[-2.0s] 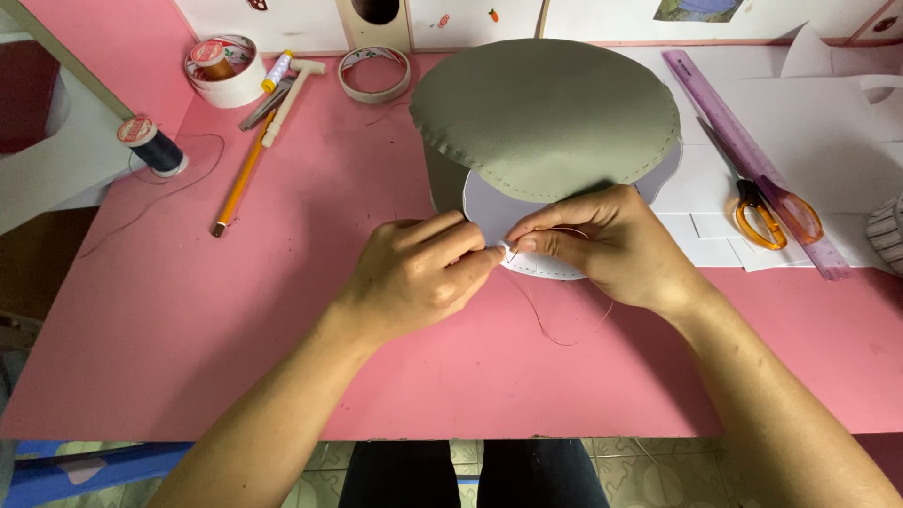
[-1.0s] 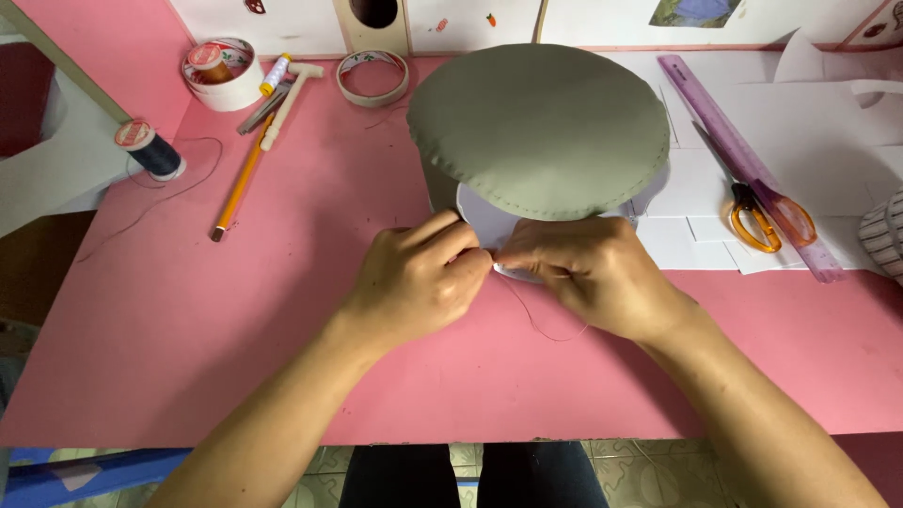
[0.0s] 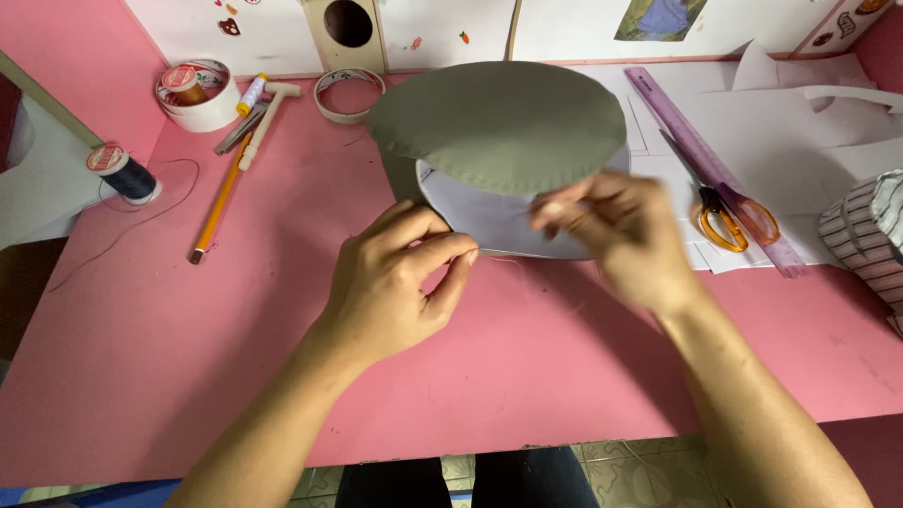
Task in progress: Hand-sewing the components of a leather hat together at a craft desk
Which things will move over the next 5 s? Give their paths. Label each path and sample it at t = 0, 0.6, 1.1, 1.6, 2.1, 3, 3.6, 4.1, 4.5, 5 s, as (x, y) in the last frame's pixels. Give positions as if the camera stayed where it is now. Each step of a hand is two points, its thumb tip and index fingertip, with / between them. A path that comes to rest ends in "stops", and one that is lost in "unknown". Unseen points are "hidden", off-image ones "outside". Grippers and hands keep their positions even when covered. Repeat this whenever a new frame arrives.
olive green leather hat with white lining: (501, 155) (495, 116) (494, 111) (494, 111) (506, 130) (506, 156) (520, 184) stops
sewing needle with orange thread: (533, 216) (490, 229) (478, 229) (479, 227) (476, 232) (479, 246) (604, 226) (691, 223) (566, 262) (489, 257)
left hand: (468, 248)/(471, 255) (454, 233)/(466, 235) (449, 228)/(462, 230) (450, 225)/(461, 230) (459, 225)/(468, 230) (462, 253)/(465, 262) (474, 290)/(461, 291) (466, 284)/(462, 292) (463, 307)/(470, 295) (467, 291)/(472, 290)
right hand: (546, 211)/(540, 222) (498, 244)/(505, 244) (491, 255)/(493, 242) (487, 251)/(492, 241) (487, 224)/(489, 244) (486, 246)/(472, 250) (605, 215)/(612, 238) (707, 222)/(711, 224) (579, 281)/(567, 283) (509, 251)/(504, 235)

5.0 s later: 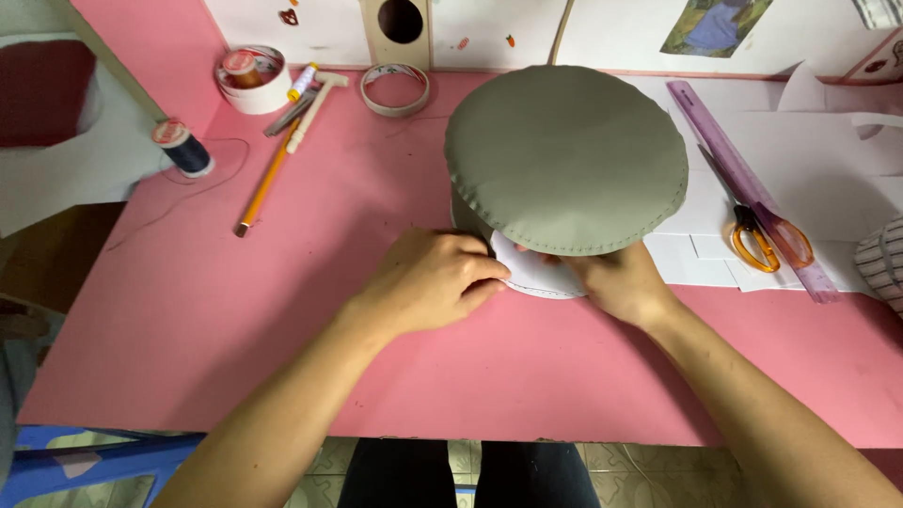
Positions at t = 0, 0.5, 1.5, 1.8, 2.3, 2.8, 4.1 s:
olive green leather hat with white lining: (562, 178) (565, 175) (570, 176) (571, 174) (575, 175) (556, 172) (529, 182)
sewing needle with orange thread: (519, 250) (512, 274) (515, 274) (515, 272) (518, 272) (531, 252) (517, 261)
left hand: (495, 280)/(501, 280) (495, 278)/(493, 279) (494, 269)/(495, 275) (496, 270)/(495, 278) (489, 268)/(494, 277) (504, 257)/(496, 260) (499, 263)/(497, 260)
right hand: (539, 246)/(535, 230) (510, 276)/(505, 267) (517, 275)/(508, 267) (516, 275)/(506, 268) (521, 274)/(520, 269) (539, 250)/(530, 248) (517, 277)/(521, 262)

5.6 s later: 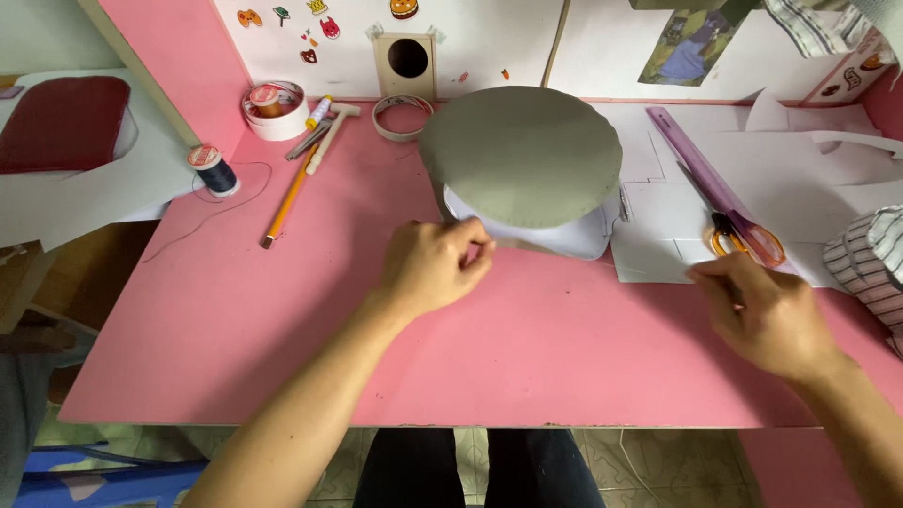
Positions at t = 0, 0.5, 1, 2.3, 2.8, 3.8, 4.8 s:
olive green leather hat with white lining: (522, 172) (539, 184) (537, 184) (541, 181) (539, 171) (531, 163) (532, 161)
sewing needle with orange thread: (690, 271) (635, 266) (514, 259) (512, 267) (522, 256) (528, 240) (530, 238)
left hand: (486, 243)/(476, 248) (492, 274)/(499, 280) (494, 274)/(498, 274) (501, 269)/(499, 264) (505, 262)/(508, 254) (506, 237)/(505, 244) (509, 237)/(506, 245)
right hand: (708, 280)/(703, 273) (665, 286)/(638, 266) (525, 248)/(514, 255) (529, 265)/(522, 264) (527, 256)/(516, 257) (538, 257)/(533, 259) (542, 249)/(534, 257)

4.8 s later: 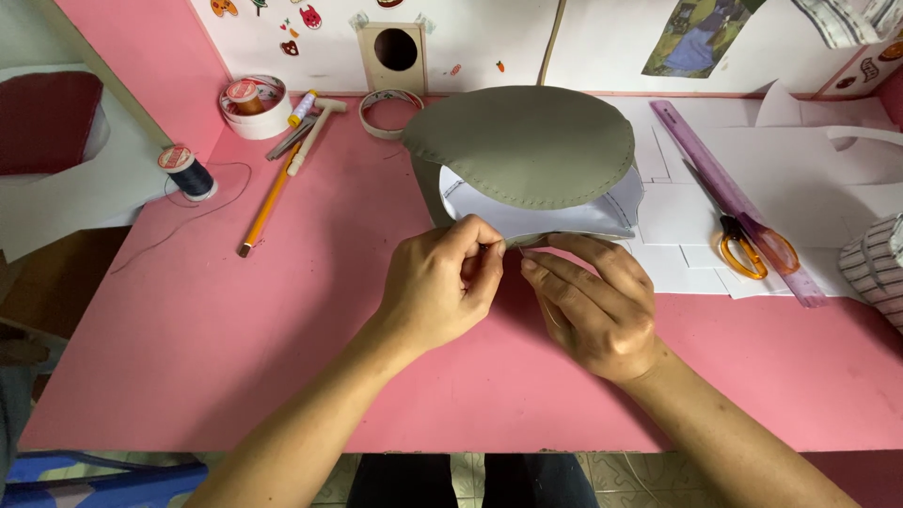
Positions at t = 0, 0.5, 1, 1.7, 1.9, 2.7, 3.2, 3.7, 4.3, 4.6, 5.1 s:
olive green leather hat with white lining: (522, 167) (526, 166) (529, 164) (535, 174) (539, 180) (536, 192) (521, 182) (522, 188) (531, 187) (532, 187) (548, 185)
sewing needle with orange thread: (519, 253) (517, 254) (528, 250) (519, 261) (522, 257) (695, 259) (544, 271) (512, 261) (503, 279) stops
left hand: (497, 249)/(494, 258) (502, 252)/(505, 264) (502, 249)/(505, 249) (499, 264)/(511, 270) (506, 274)/(510, 279) (485, 280)/(494, 286) (479, 291)/(493, 287) (481, 288)/(493, 286) (481, 286)/(487, 288) (480, 287)/(487, 289) (495, 279)/(484, 289)
right hand: (532, 265)/(524, 273) (534, 266)/(523, 267) (536, 253)/(536, 265) (526, 260)/(518, 265) (557, 244)/(548, 219) (703, 260)/(714, 268) (559, 283)/(544, 276) (504, 261)/(502, 263) (507, 278)/(505, 271) stops

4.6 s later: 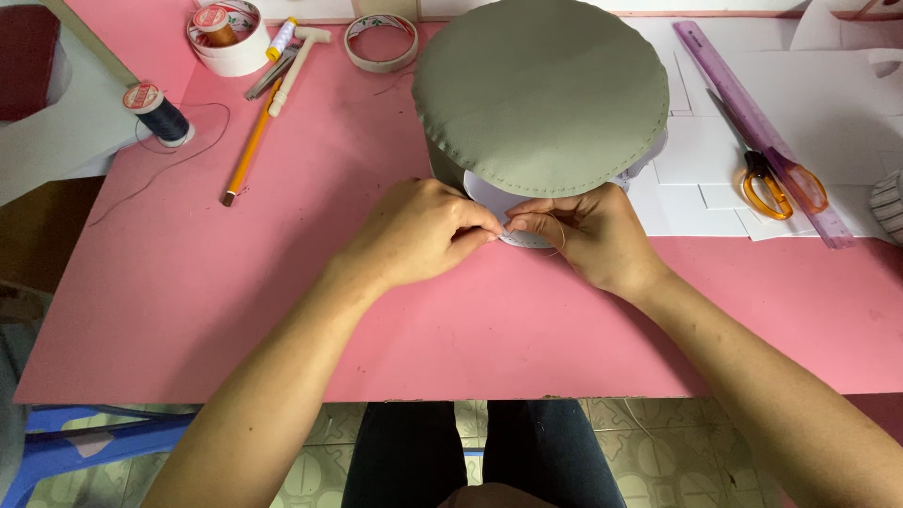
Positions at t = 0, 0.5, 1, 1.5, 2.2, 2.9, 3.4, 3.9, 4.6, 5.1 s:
olive green leather hat with white lining: (540, 119) (558, 115) (539, 119) (530, 109) (520, 91) (513, 90) (508, 96) (540, 108) stops
sewing needle with orange thread: (506, 226) (509, 220) (530, 207) (550, 197) (497, 198) (624, 230) (702, 209) (525, 210) (515, 205) (512, 206)
left hand: (483, 234)/(489, 236) (498, 224)/(486, 235) (497, 223)/(505, 218) (501, 212)/(506, 210) (490, 194)/(502, 193) (459, 167)/(465, 175) (465, 172)/(469, 187) (486, 226)/(494, 225) stops
right hand: (510, 223)/(507, 216) (513, 223)/(509, 218) (531, 201)/(523, 195) (552, 187)/(541, 200) (512, 188)/(511, 202) (647, 238)/(656, 246) (713, 216)/(729, 218) (535, 220)/(520, 211) (514, 207)/(509, 199) (517, 208)/(513, 201)

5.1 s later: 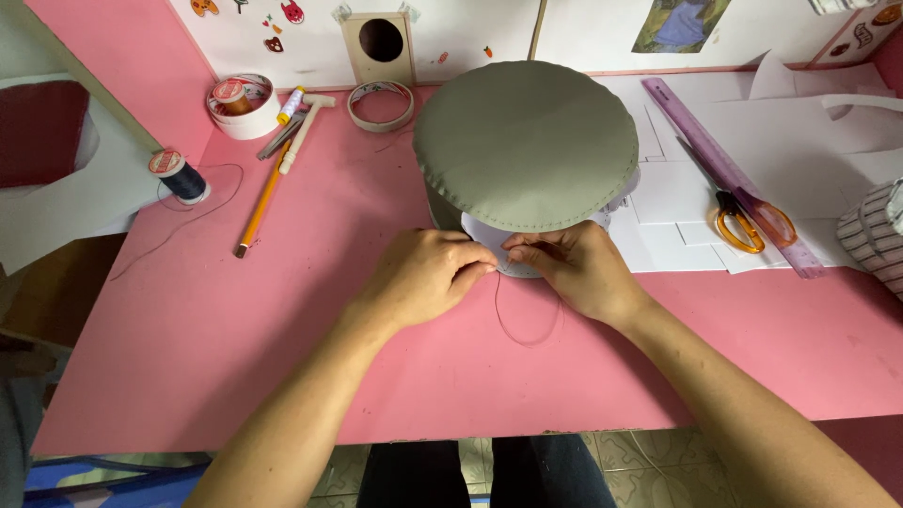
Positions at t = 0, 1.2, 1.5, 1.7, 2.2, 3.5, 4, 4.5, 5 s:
olive green leather hat with white lining: (525, 167) (516, 159) (518, 142) (518, 142) (522, 141) (535, 141) stops
sewing needle with orange thread: (505, 251) (527, 243) (528, 239) (511, 252) (505, 239) hidden hidden (505, 235) (508, 237)
left hand: (484, 266)/(488, 267) (498, 253)/(497, 249) (482, 226)/(477, 229) (481, 227)/(479, 231) (484, 227)/(483, 231) (485, 226)/(489, 227) (479, 222)/(483, 224) (488, 225)/(491, 229) (491, 229)/(495, 230)
right hand: (510, 253)/(506, 246) (532, 236)/(529, 244) (556, 223)/(553, 235) (518, 256)/(513, 258) (522, 243)/(512, 246) unknown

